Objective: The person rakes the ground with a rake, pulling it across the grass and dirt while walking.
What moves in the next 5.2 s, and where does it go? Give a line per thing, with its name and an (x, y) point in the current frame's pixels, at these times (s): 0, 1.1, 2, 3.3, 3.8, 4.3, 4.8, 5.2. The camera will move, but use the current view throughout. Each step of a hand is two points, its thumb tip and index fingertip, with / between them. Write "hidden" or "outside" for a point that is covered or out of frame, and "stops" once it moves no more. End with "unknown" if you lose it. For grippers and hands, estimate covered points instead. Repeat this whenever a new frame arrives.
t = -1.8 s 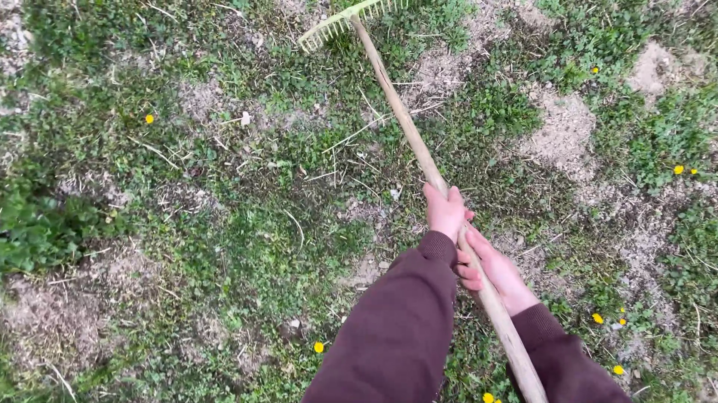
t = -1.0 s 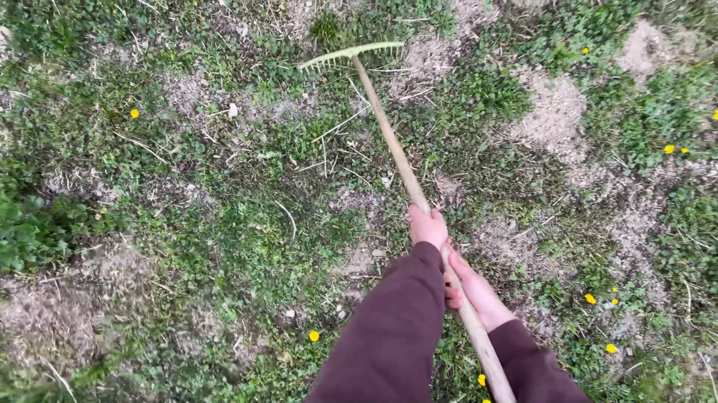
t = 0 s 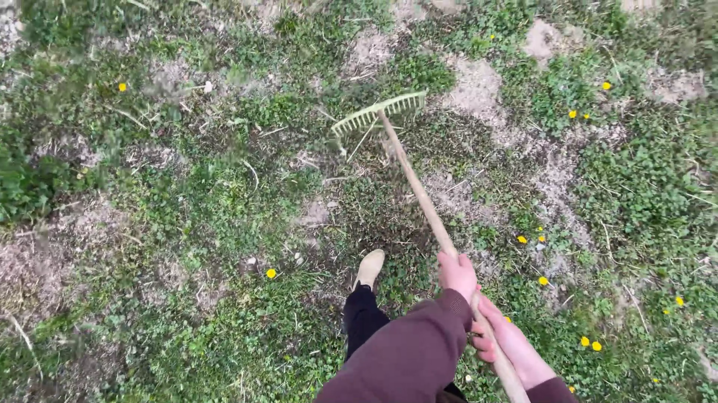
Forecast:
wooden-handled rake with green head: (438, 227) (384, 34) (429, 121) (522, 135) (472, 79) (492, 83) (566, 160) (631, 215)
left hand: (460, 255)/(454, 257) (398, 52)/(387, 54) (447, 142)/(439, 147) (541, 158)/(528, 161) (485, 96)/(473, 104) (511, 93)/(497, 103) (582, 177)/(575, 183) (651, 237)/(639, 237)
right hand: (477, 304)/(469, 289) (407, 62)/(403, 67) (469, 161)/(462, 158) (570, 190)/(567, 198) (516, 99)/(507, 103) (540, 109)/(530, 107) (636, 200)/(614, 192) outside/(691, 260)

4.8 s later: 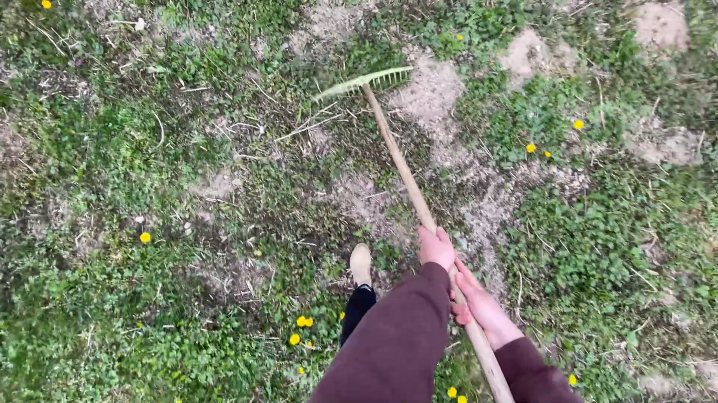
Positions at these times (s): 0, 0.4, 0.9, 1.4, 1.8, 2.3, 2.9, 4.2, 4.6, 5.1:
wooden-handled rake with green head: (420, 204) (458, 289) (455, 236) (425, 105) (411, 91) (426, 171) (461, 355) (457, 234) (461, 302) outside
left hand: (437, 229)/(432, 232) (476, 319)/(469, 315) (473, 264)/(464, 263) (439, 124)/(428, 128) (423, 113)/(415, 116) (435, 198)/(428, 200) (468, 389)/(456, 376) (469, 258)/(455, 255) (475, 332)/(459, 323) outside
right hand: (457, 275)/(452, 257) (501, 390)/(494, 362) (493, 325)/(483, 311) (454, 157)/(445, 159) (432, 135)/(427, 137) (446, 237)/(442, 228) outside (476, 305)/(467, 313) (488, 387)/(483, 401) outside

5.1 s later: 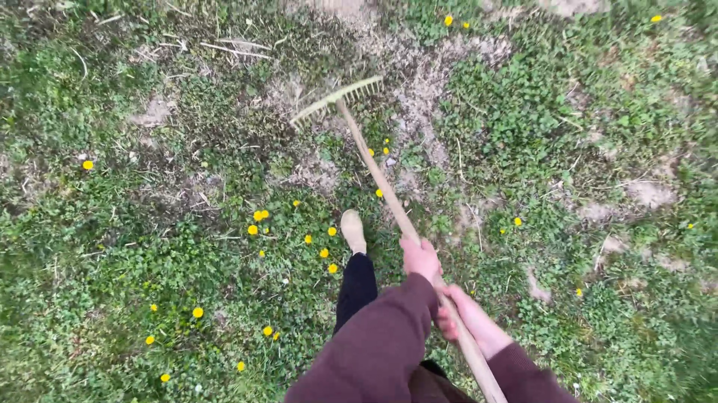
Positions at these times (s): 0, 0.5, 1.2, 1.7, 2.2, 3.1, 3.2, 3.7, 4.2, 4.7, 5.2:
wooden-handled rake with green head: (399, 213) (354, 160) (264, 56) (278, 109) (313, 222) (185, 122) (159, 94) (131, 42) (133, 73) (181, 198) (185, 281)
left hand: (422, 241)/(417, 244) (378, 182)/(378, 185) (291, 80)/(292, 86) (303, 129)/(305, 136) (338, 244)/(340, 251) (212, 141)/(220, 148) (187, 112)/(195, 117) (158, 59)/(153, 64) (163, 91)/(156, 96) (219, 218)/(213, 216) (227, 297)/(229, 291)
right hand: (439, 287)/(439, 305) (389, 222)/(392, 234) (289, 80)/(290, 90) (312, 150)/(311, 163) (353, 288)/(354, 307) (226, 182)/(227, 181) (198, 156)/(200, 147) (151, 73)/(164, 68) (158, 119)/(174, 110) (203, 267)/(216, 246) (201, 391)/(225, 341)

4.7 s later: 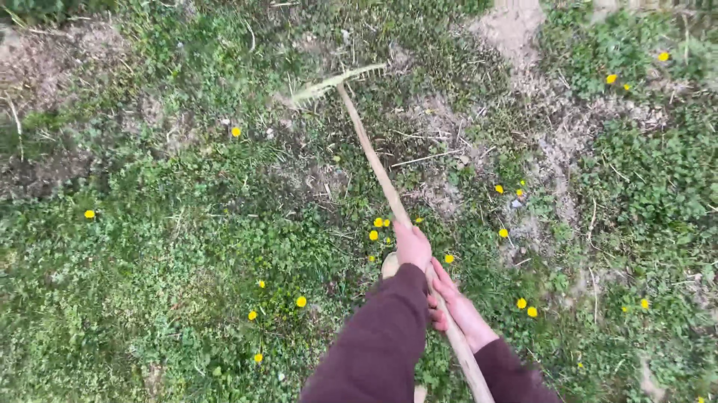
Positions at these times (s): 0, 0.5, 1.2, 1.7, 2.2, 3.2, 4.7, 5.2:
wooden-handled rake with green head: (394, 199) (407, 289) (336, 120) (326, 89) (334, 137) (342, 225) (286, 113) (299, 232)
left hand: (413, 227)/(398, 221) (431, 315)/(421, 306) (360, 147)/(357, 150) (345, 115)/(331, 116) (355, 168)/(343, 166) (370, 253)/(353, 246) (307, 137)/(306, 142) (331, 262)/(330, 263)
right hand: (432, 281)/(430, 259) outside/(454, 368) (363, 186)/(368, 167) (347, 139)/(353, 133) (359, 205)/(360, 192) (366, 339)/(377, 294) (305, 160)/(311, 151) (321, 314)/(329, 288)

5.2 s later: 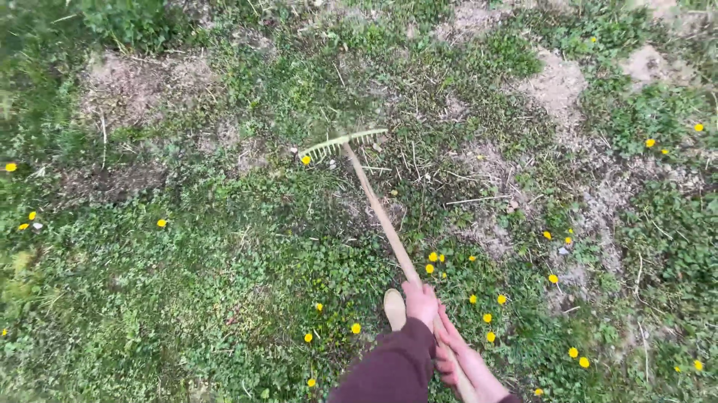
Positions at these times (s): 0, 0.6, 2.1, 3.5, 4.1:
wooden-handled rake with green head: (402, 254) (390, 229) (286, 37) (299, 186) (233, 44)
left hand: (423, 286)/(421, 286) (415, 258)/(411, 257) (296, 44)/(297, 52) (324, 216)/(326, 222) (240, 72)/(252, 72)
right hand: (439, 332)/(437, 309) (426, 314)/(422, 305) (305, 64)/(303, 62) (320, 263)/(329, 239) (241, 83)/(247, 77)

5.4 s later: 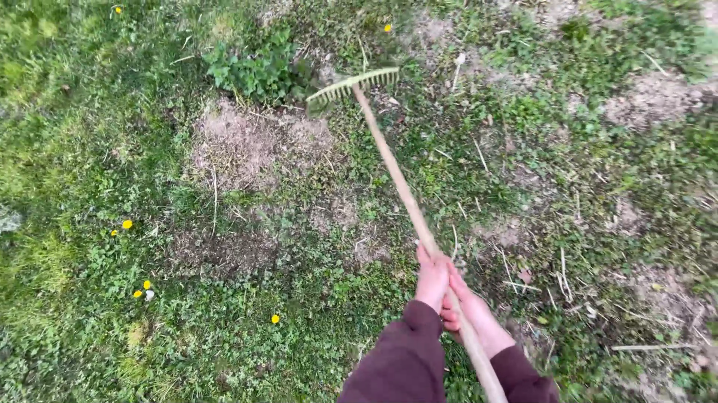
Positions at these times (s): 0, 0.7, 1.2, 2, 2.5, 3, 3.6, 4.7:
wooden-handled rake with green head: (418, 221) (465, 383) outside (336, 212) (351, 239) (424, 347) outside (233, 337)
left hand: (442, 254)/(427, 241) outside outside (363, 225)/(361, 226) (379, 254)/(376, 255) (450, 353)/(450, 355) outside (273, 335)/(281, 338)
right hand: (447, 276)/(442, 261) outside outside (366, 252)/(366, 232) (387, 293)/(385, 274) outside outside (284, 382)/(278, 360)

